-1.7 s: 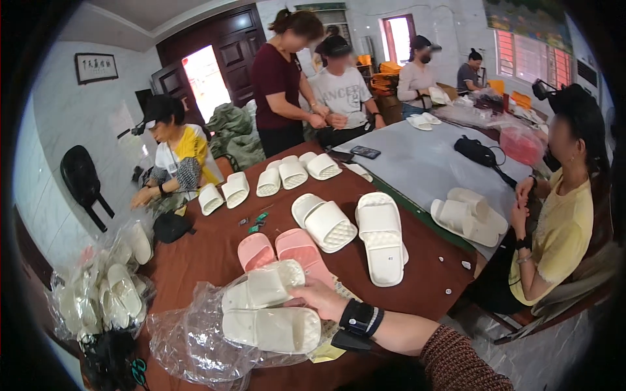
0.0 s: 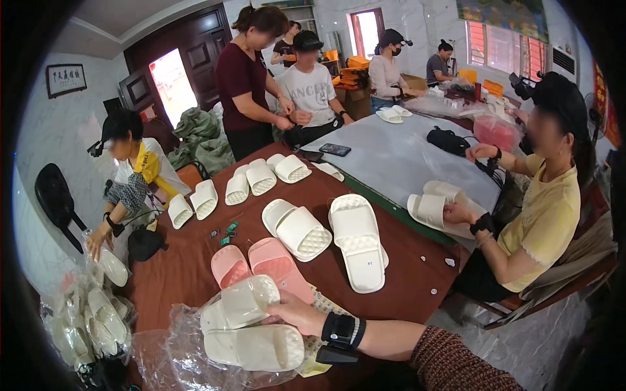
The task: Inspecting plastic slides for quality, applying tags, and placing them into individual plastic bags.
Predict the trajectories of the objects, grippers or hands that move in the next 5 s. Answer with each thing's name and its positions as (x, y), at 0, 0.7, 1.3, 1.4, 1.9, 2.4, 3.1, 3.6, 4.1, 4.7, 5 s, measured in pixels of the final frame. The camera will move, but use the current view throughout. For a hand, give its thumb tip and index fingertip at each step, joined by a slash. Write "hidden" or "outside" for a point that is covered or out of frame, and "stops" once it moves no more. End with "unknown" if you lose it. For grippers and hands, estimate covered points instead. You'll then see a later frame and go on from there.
white slide sandal: (241, 302) (240, 302) (239, 304) (240, 303) (240, 301) (244, 294) (212, 297) (192, 313) (226, 290) (248, 308) (253, 306)
white slide sandal: (254, 347) (253, 349) (254, 348) (254, 347) (256, 347) (253, 347) (231, 363) (226, 370) (233, 353) (254, 344) (267, 354)
clear plastic bag: (235, 332) (232, 332) (231, 333) (232, 332) (232, 335) (233, 335) (216, 338) (204, 342) (229, 323) (313, 232) (314, 156)
left hand: outside (231, 387)/(237, 390) (235, 389)/outside (235, 390)/outside outside outside (187, 364)/(192, 357) (221, 365)/(213, 340) (220, 352)/(217, 343) (228, 354)/(232, 350) (241, 360)/(243, 351)
right hand: (263, 309)/(254, 296) (263, 309)/(253, 298) (261, 308)/(251, 297) (261, 309)/(251, 297) (263, 307)/(251, 294) (275, 291)/(268, 285) (236, 287)/(223, 276) (214, 298)/(196, 285) (252, 255)/(233, 241) (354, 161)/(342, 147) (434, 107)/(427, 88)

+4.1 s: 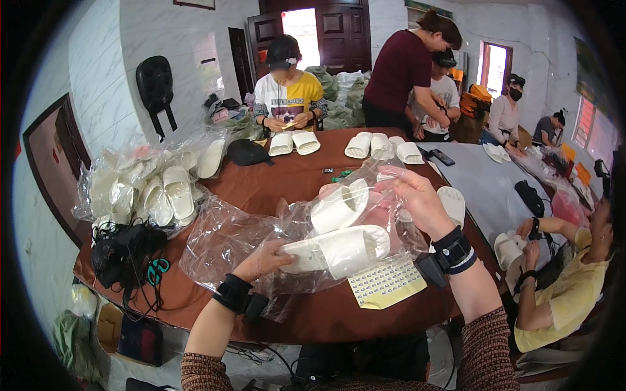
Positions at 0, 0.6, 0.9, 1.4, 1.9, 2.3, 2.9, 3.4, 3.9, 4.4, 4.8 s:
white slide sandal: (339, 208) (347, 231) (346, 235) stops
white slide sandal: (335, 251) (341, 259) (344, 274) (357, 278) (307, 282) stops
clear plastic bag: (337, 230) (427, 197) (452, 144) (285, 126) (252, 199) (241, 228) (231, 231) (229, 238) (233, 238) (213, 242) (182, 246)
clear plastic bag: (225, 244) (225, 244) (225, 244) (225, 244) (225, 244) (225, 244) (225, 244) (225, 244) (225, 244) (231, 264) (194, 258)
teal-handled scissors: (156, 270) (156, 270) (156, 270) (156, 270) (156, 270) (156, 270) (154, 276) (151, 264) (144, 222) (215, 250) (186, 258)
left hand: (295, 259)/(293, 252) (302, 263)/(304, 264) (310, 273)/(311, 269) (332, 285)/(330, 262) (241, 265)/(239, 245) (202, 263)/(193, 256) (171, 270)/(169, 267) (134, 253)/(130, 248) (163, 243)/(162, 232) (226, 269)/(228, 267) (177, 259)/(179, 254)
right hand: (392, 184)/(380, 169) (474, 160)/(469, 148) (533, 149)/(532, 136) (401, 166)/(396, 155) (315, 199)/(315, 190) (290, 216)/(298, 202) (283, 229)/(287, 214) (282, 235)/(286, 219) (277, 238)/(280, 227) (299, 244)/(302, 250) (381, 225)/(374, 222)

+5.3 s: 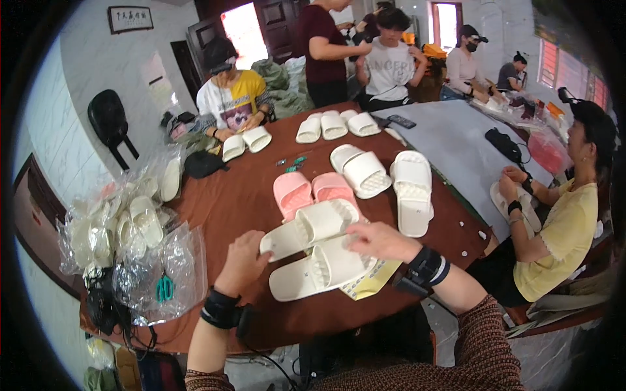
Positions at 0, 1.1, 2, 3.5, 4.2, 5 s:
white slide sandal: (309, 228) (279, 241) (267, 265) stops
white slide sandal: (323, 269) (331, 261) (317, 256) (317, 250) stops
left hand: (265, 253)/(259, 238) (262, 269)/(264, 263) (263, 296)/(256, 278) (332, 313)/(329, 291) (337, 308)/(332, 286) (338, 307)/(335, 286)
right hand: (349, 247)/(348, 234) (324, 235)/(320, 214) (295, 212)/(291, 209) (361, 232)/(357, 233) (327, 262)/(319, 257) (328, 259)/(321, 251)

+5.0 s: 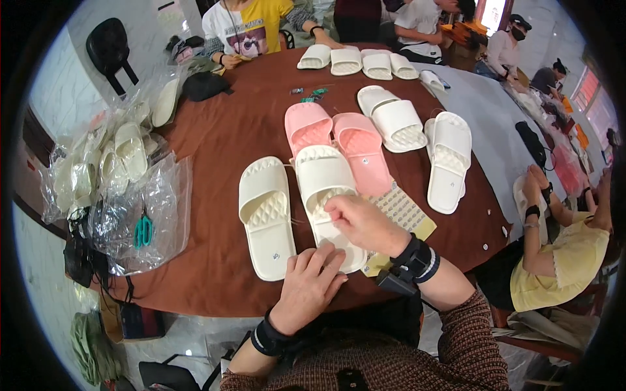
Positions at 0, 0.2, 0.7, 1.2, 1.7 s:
right hand: (339, 218)/(332, 207) (329, 221)/(323, 211) (328, 220)/(320, 210) (325, 230)/(320, 210) (334, 213)/(328, 205)

